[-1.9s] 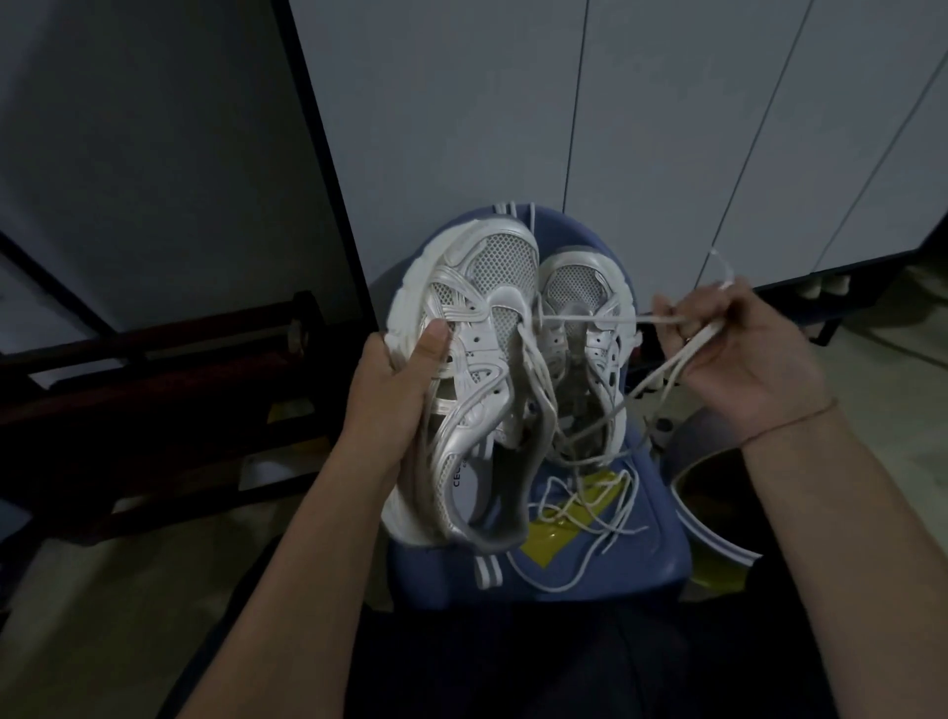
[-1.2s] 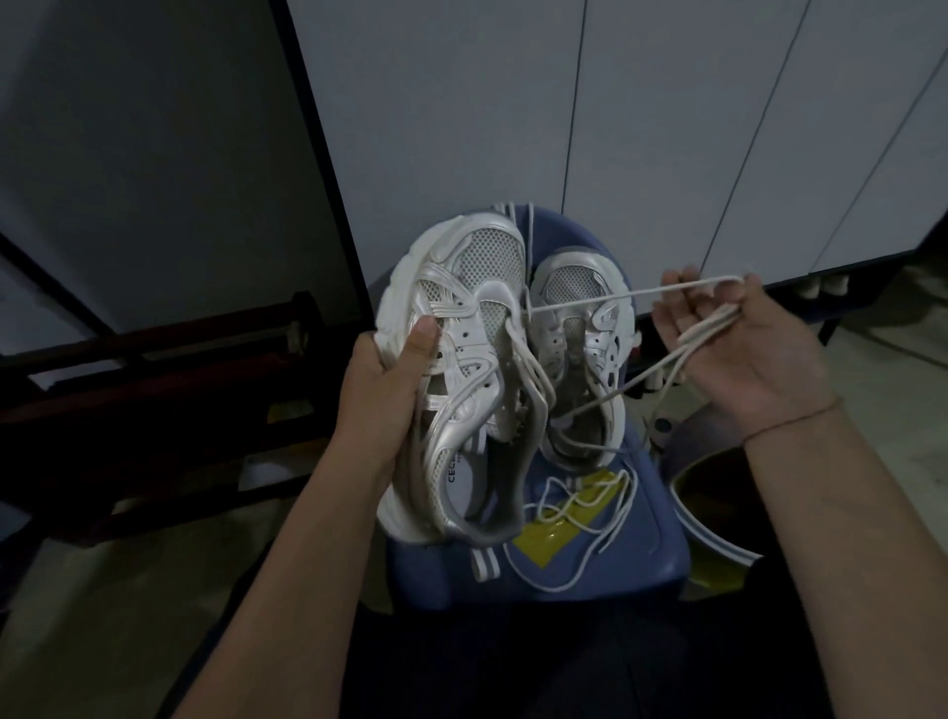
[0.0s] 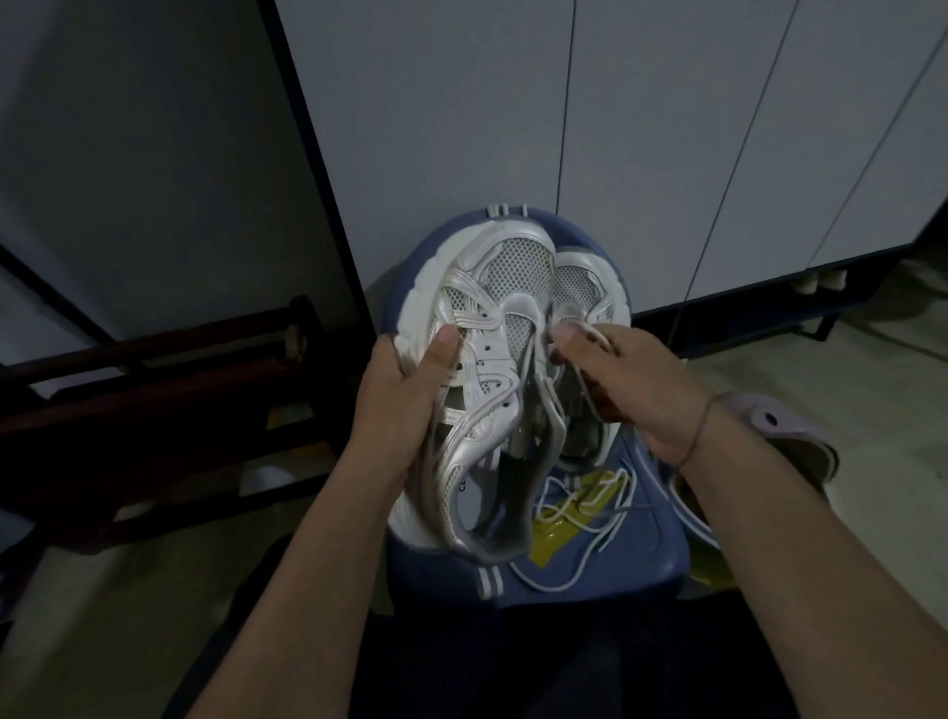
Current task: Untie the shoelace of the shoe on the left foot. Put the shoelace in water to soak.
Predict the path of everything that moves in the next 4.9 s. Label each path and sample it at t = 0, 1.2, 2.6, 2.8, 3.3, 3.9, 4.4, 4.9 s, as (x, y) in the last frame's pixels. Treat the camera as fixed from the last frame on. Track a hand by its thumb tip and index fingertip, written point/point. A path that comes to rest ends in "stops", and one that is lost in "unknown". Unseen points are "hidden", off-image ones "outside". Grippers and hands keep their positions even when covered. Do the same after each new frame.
white mesh sneaker: (480, 388) (452, 381) (456, 371) stops
white shoelace: (592, 356) (656, 406) (665, 433) (645, 403) (680, 476) (695, 503) (740, 532) (722, 558)
white shoelace: (581, 519) (581, 519) (581, 519) (581, 519) (581, 519) (581, 519) (601, 507) (597, 515)
left hand: (448, 322)/(437, 333) (422, 336)/(416, 346) (603, 391)/(601, 431) (593, 369)/(592, 412) (607, 394)/(606, 439) (627, 471)/(624, 507) (639, 529)/(611, 472) (617, 517)/(599, 534)
right hand: (556, 323)/(559, 357) (690, 295)/(683, 325) (667, 341)/(647, 377) (631, 410)/(630, 437) (698, 392)/(710, 428) (708, 431)/(715, 458) (753, 465)/(762, 494) (732, 488)/(736, 517)

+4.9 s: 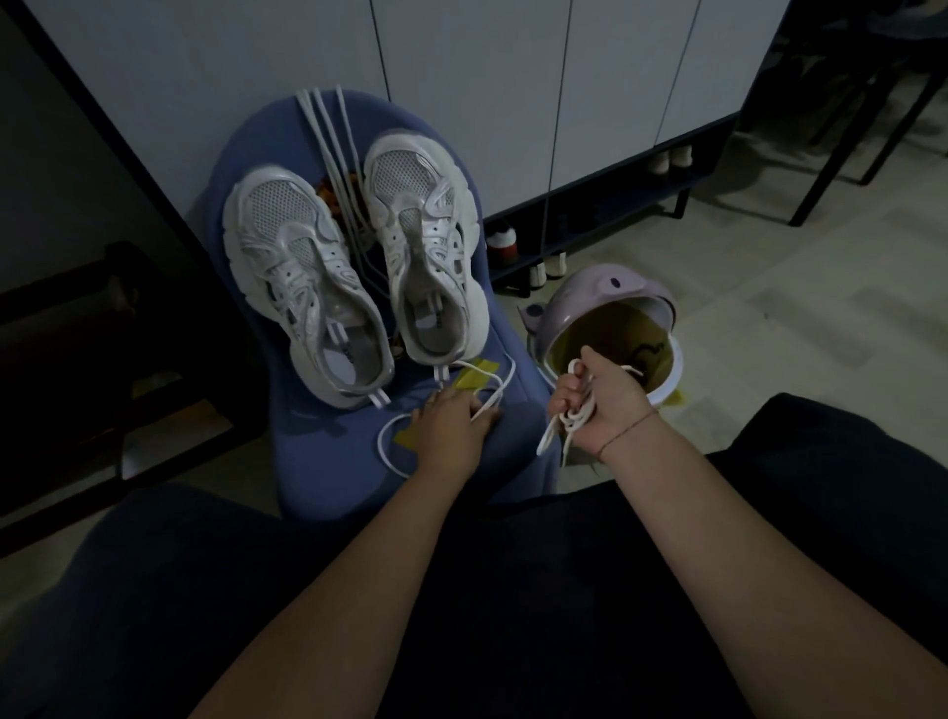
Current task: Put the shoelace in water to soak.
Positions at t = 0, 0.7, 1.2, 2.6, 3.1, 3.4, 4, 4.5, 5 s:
white shoelace: (573, 406) (533, 382) (573, 368) (541, 401) (629, 306) (620, 355) hidden hidden hidden
white shoelace: (474, 400) (487, 421) (513, 377) (523, 387) (624, 294) (615, 344) hidden hidden hidden
left hand: (492, 398)/(479, 417) (513, 365)/(527, 373) (480, 360)/(486, 385) (490, 326)/(477, 376) (541, 264)/(560, 289) (575, 274)/(575, 277) (585, 274)/(580, 268) (413, 193)/(428, 205) (243, 189)/(232, 180)
right hand: (579, 346)/(578, 368) (500, 342)/(483, 363) (616, 297)/(598, 328) (491, 392)/(515, 394) (607, 289)/(603, 313) (611, 344)/(597, 354) (617, 337)/(608, 332) (517, 217)/(506, 222) (336, 87)/(358, 93)

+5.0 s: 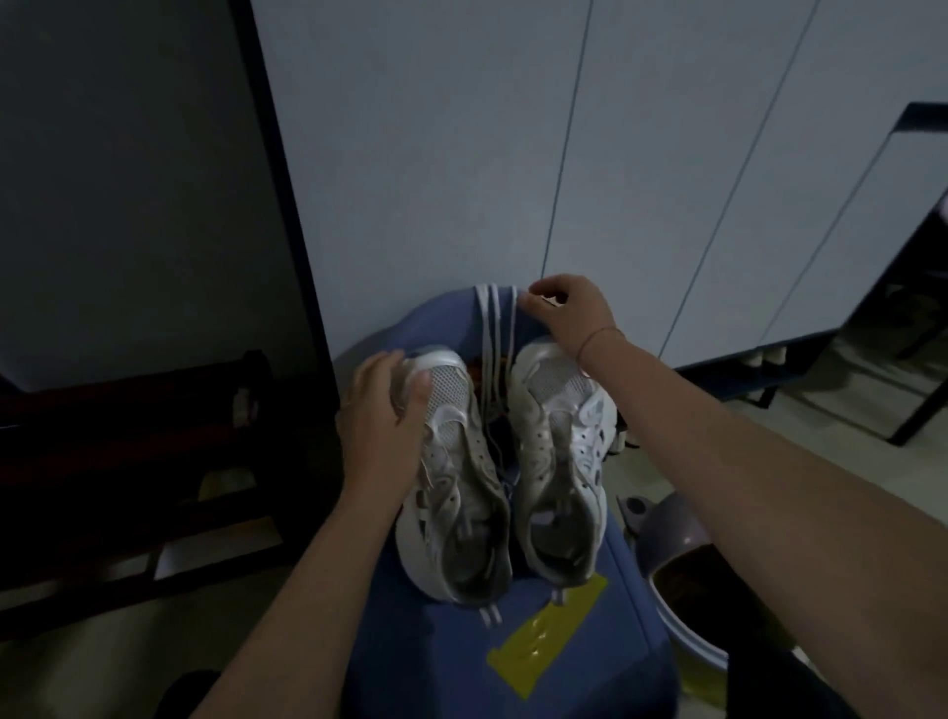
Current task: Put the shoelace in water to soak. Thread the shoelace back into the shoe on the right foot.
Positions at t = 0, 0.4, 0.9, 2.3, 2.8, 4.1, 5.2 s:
white shoelace: (512, 334) (517, 322) (564, 95) (543, 410) (645, 406) (550, 642) (546, 609)
left hand: (418, 372)/(403, 354) (426, 370)/(406, 346) (434, 223)/(423, 211) (540, 285)/(535, 344) (416, 380)/(421, 433) (524, 429)/(529, 474) (582, 398)/(582, 435)
right hand: (515, 290)/(527, 293) (513, 281)/(510, 287) outside (535, 305)/(562, 359) (726, 342)/(734, 362) (534, 441)/(542, 479) (600, 403)/(601, 410)

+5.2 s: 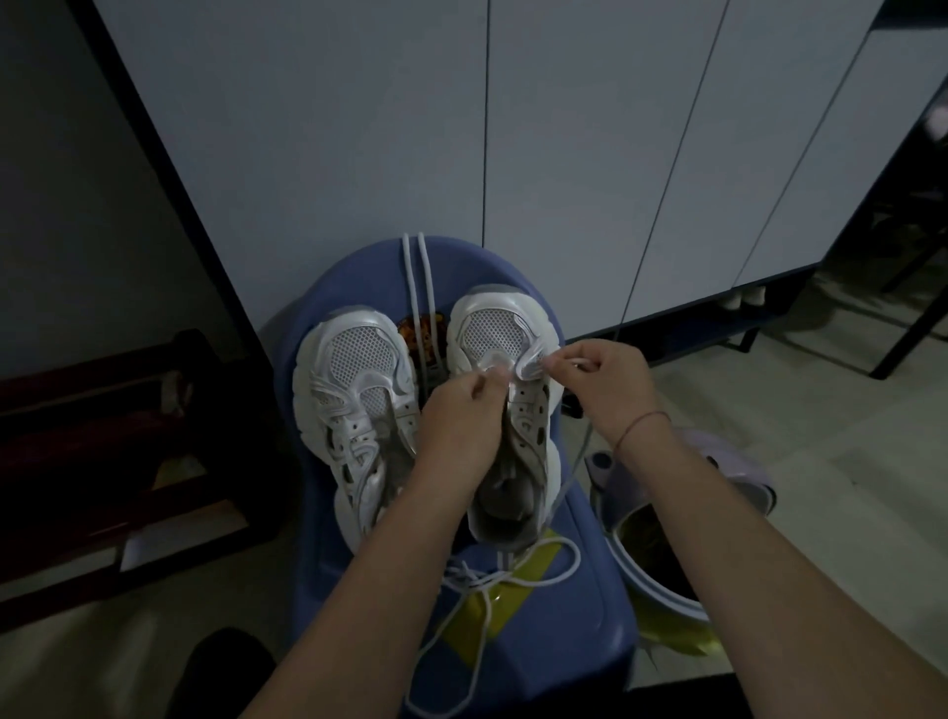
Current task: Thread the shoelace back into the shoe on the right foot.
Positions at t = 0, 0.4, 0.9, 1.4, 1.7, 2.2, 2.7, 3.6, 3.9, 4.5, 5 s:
white mesh sneaker: (510, 412) (503, 410) (500, 412) (499, 414) (501, 414) (497, 416) (499, 417) (499, 430) stops
white shoelace: (489, 578) (490, 577) (493, 577) (496, 577) (498, 575) (501, 575) (487, 584) (486, 587) (486, 584) (492, 593) (541, 565)
left hand: (512, 351)/(520, 392) (503, 364)/(527, 383) (500, 380)/(526, 392) (485, 376)/(525, 388) (496, 378)/(524, 381) (507, 370)/(527, 374) (524, 455)/(532, 465) (493, 381)/(510, 387) (488, 378)/(516, 415) (531, 456)/(529, 472) (550, 586)/(558, 578)
right hand: (542, 357)/(543, 364) (526, 355)/(528, 362) (524, 361)/(532, 367) (521, 385)/(531, 364) (524, 379)/(524, 364) (519, 380)/(520, 367) (528, 376)/(535, 360) (515, 379)/(530, 378) (507, 380)/(522, 378) stops

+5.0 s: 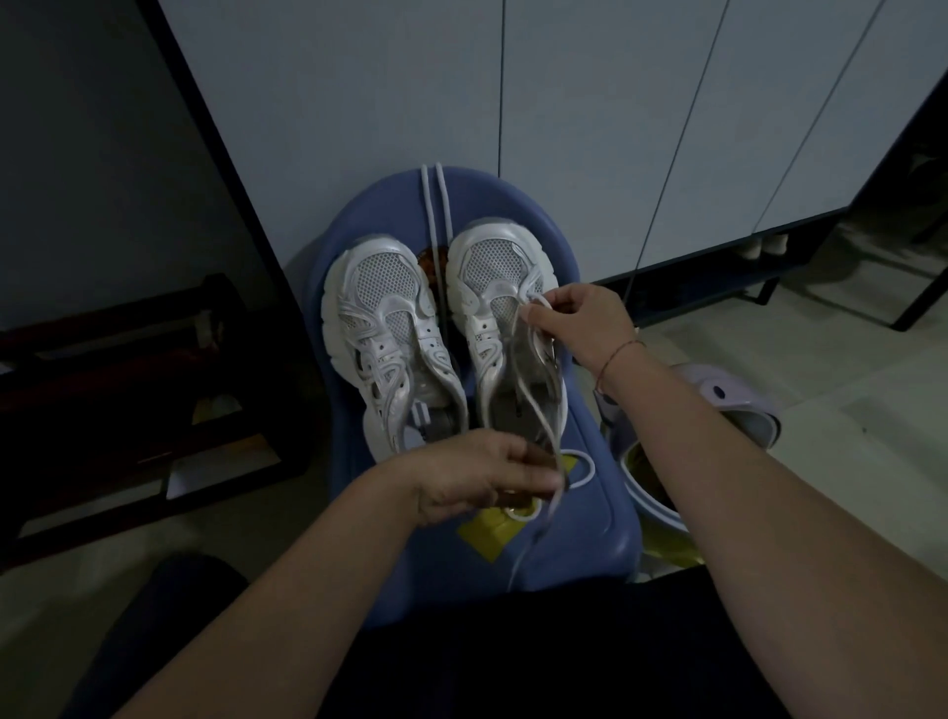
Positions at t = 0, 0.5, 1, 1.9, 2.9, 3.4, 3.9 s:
white shoelace: (552, 467) (543, 460) (567, 477) (534, 471) stops
left hand: (560, 484)/(567, 479) (533, 365)/(554, 384) (588, 525)/(609, 552) (486, 318)/(496, 348) (508, 313)/(512, 321) (511, 319)/(517, 327) (540, 365)/(546, 375)
right hand: (522, 305)/(535, 311) (523, 306)/(537, 307) (520, 306)/(535, 309) (518, 309)/(535, 306) (512, 332)/(528, 320) (509, 343)/(530, 324) (530, 333)/(541, 323)

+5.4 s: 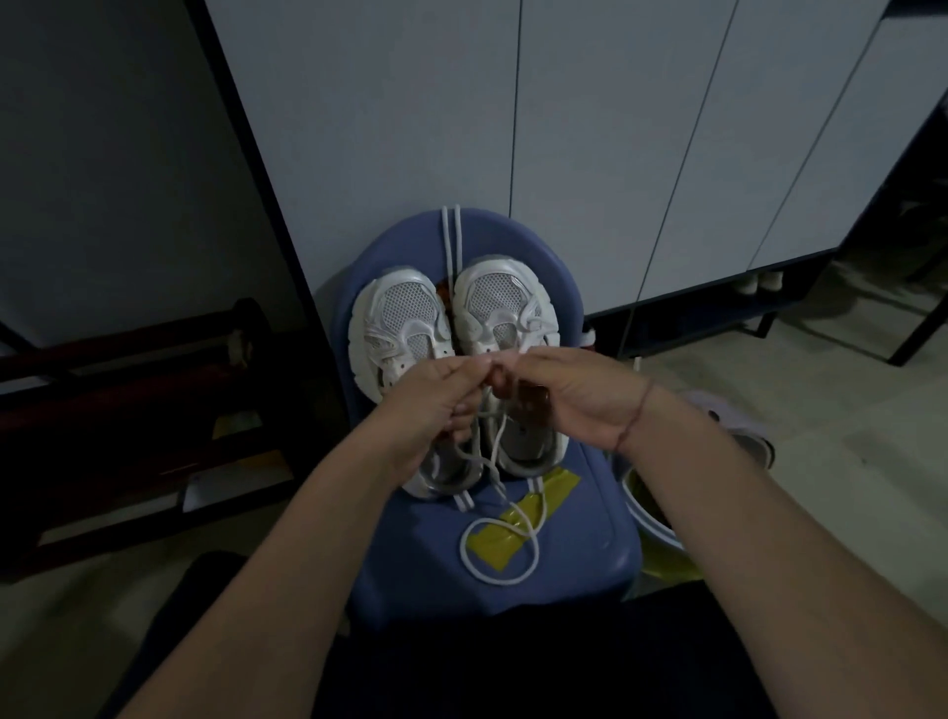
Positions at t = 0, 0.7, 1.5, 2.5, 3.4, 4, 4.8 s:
white shoelace: (501, 482) (497, 471) (520, 374) (493, 407) (501, 425) stops
left hand: (484, 354)/(497, 387) (463, 345)/(474, 376) (474, 349)/(496, 364) (460, 321)/(460, 306) (468, 320)/(469, 323) (475, 323)/(475, 319) (469, 298)/(482, 331)
right hand: (498, 356)/(482, 368) (551, 290)/(492, 337) (597, 270)/(587, 287) (483, 332)/(490, 333) (513, 328)/(495, 344) (507, 331)/(487, 344) (487, 344)/(484, 345)

